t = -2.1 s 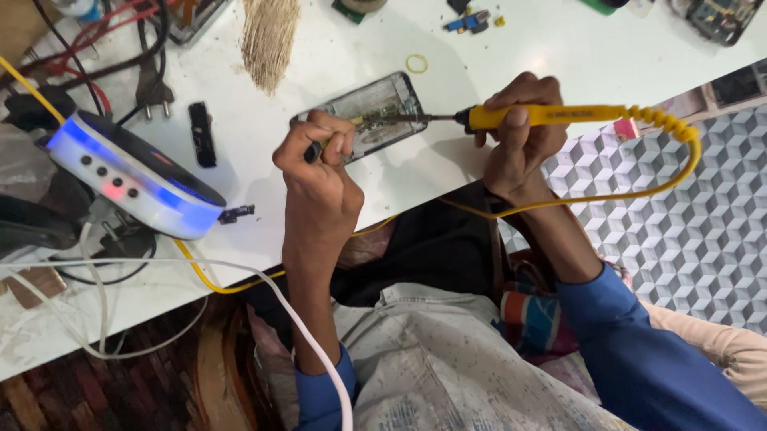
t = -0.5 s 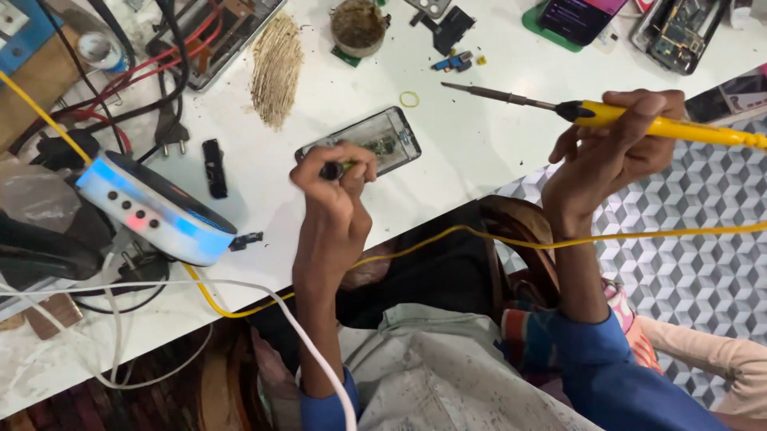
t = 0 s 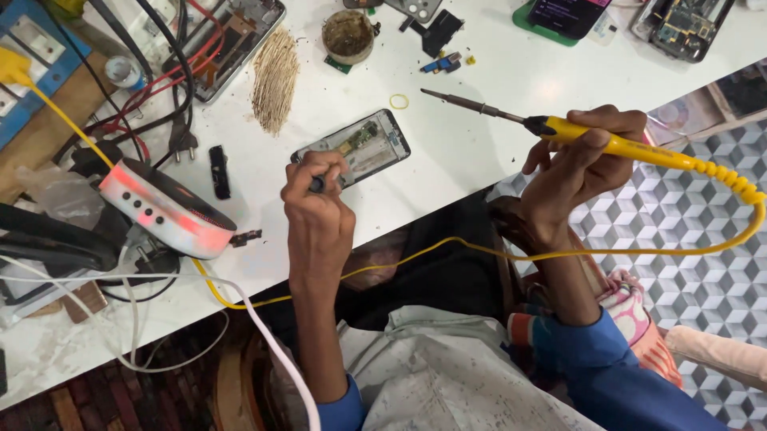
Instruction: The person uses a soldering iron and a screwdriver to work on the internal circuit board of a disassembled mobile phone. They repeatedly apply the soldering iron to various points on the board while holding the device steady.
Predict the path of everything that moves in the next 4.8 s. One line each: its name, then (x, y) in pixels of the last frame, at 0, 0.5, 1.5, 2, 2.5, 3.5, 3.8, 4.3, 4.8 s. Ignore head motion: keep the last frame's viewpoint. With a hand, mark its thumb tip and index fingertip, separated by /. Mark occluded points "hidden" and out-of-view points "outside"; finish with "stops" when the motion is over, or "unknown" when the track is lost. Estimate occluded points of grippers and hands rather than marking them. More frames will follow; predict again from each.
yellow soldering iron: (584, 138) (614, 138) (637, 144) (633, 145) (637, 149) (599, 149) (592, 147) (581, 141) (578, 142)
black-handled screwdriver: (322, 180) (338, 167) (318, 165) (301, 157) (289, 168) (325, 171) (310, 176) (321, 144) (326, 121)
small green circuit board: (358, 139) (374, 133) (356, 133) (339, 144) (348, 144) (348, 147) (348, 147) (349, 171) (357, 175)
disassembled phone frame: (354, 150) (354, 145) (349, 139) (348, 141) (344, 145) (344, 145) (344, 145) (342, 162) (334, 174)
left hand: (333, 175)/(320, 171) (357, 163)/(338, 157) (335, 153)/(315, 152) (318, 150)/(304, 146) (308, 157)/(291, 155) (330, 181)/(321, 139) (315, 186)/(317, 145) (323, 146)/(327, 121) (331, 135)/(339, 106)
right hand: (604, 139)/(580, 122) (631, 146)/(606, 119) (646, 163)/(625, 128) (646, 166)/(627, 126) (648, 166)/(629, 125) (609, 178)/(595, 132) (607, 175)/(592, 131) (601, 162)/(581, 127) (599, 157)/(576, 127)

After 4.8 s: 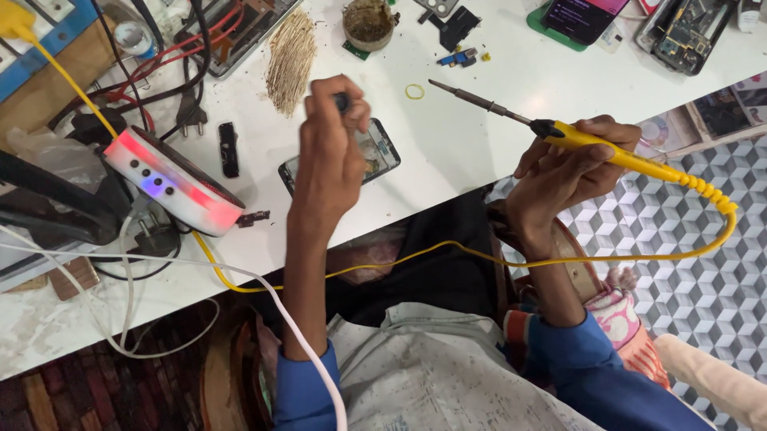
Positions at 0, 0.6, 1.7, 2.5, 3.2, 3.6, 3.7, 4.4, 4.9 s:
yellow soldering iron: (587, 142) (587, 148) (536, 135) (532, 155) (528, 161) (512, 148) (507, 147) stops
black-handled screwdriver: (343, 105) (324, 190) (313, 156) (312, 180) (315, 189) stops
small green circuit board: (369, 163) (353, 165) (357, 151) stops
left hand: (345, 121)/(357, 91) (340, 182)/(339, 175) (327, 149)/(325, 143) (331, 168)/(320, 162) (334, 172)/(322, 168) stops
right hand: (609, 157)/(585, 128) (612, 170)/(587, 139) (549, 121)/(526, 128) (555, 144)/(533, 149) (552, 153)/(526, 150) (527, 140)/(504, 142) (521, 135)/(499, 141) (520, 134)/(499, 138) (512, 131)/(497, 145)

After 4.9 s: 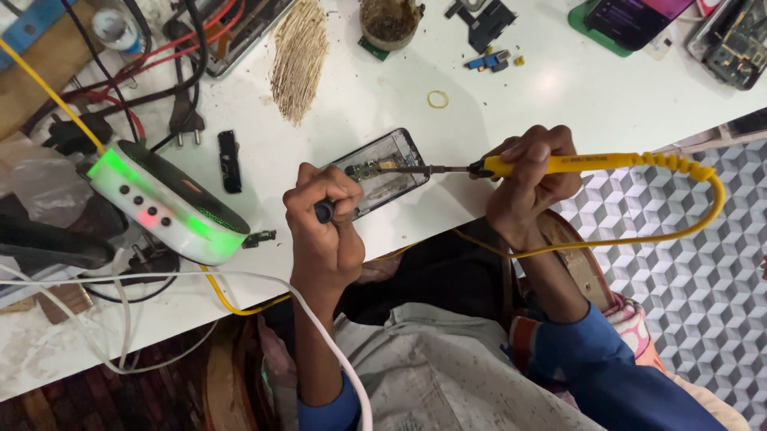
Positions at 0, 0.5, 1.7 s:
yellow soldering iron: (533, 165) (584, 89) (533, 71)
black-handled screwdriver: (327, 208) (339, 200) (355, 236)
left hand: (346, 187)/(336, 186) (354, 190)/(353, 188) (359, 229)/(367, 231)
right hand: (543, 146)/(522, 156) (590, 84)/(572, 70) (530, 63)/(536, 56)

